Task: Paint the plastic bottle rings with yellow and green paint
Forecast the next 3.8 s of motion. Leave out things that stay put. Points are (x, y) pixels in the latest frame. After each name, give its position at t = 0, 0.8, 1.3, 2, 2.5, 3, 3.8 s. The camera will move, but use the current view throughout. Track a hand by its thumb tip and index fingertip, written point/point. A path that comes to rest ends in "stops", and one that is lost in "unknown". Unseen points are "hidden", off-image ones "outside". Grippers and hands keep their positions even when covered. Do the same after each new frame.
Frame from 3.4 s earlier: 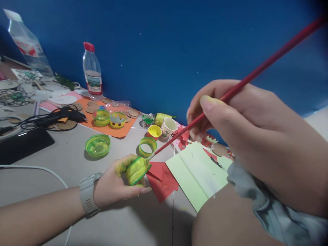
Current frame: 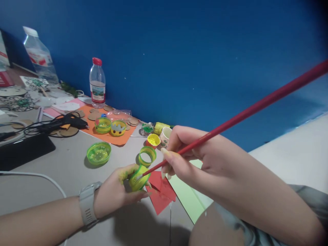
red paintbrush: (232, 122) (224, 122) (226, 123) (226, 123) (227, 121) (231, 116) (252, 110)
left hand: (149, 191)/(144, 182) (149, 195)/(144, 183) (149, 198)/(145, 187) (147, 200)/(146, 186) (144, 198)/(146, 183) stops
right hand: (169, 155)/(174, 164) (171, 153)/(178, 162) (175, 150)/(181, 160) (179, 148)/(185, 159) (179, 148)/(184, 159) (179, 149)/(186, 158) (187, 139)/(197, 148)

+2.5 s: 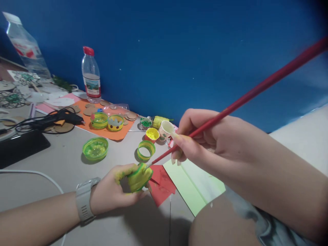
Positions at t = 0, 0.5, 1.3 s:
red paintbrush: (235, 106) (239, 100) (264, 92)
right hand: (179, 140)/(185, 150) (179, 140)/(187, 150) (188, 130)/(198, 139)

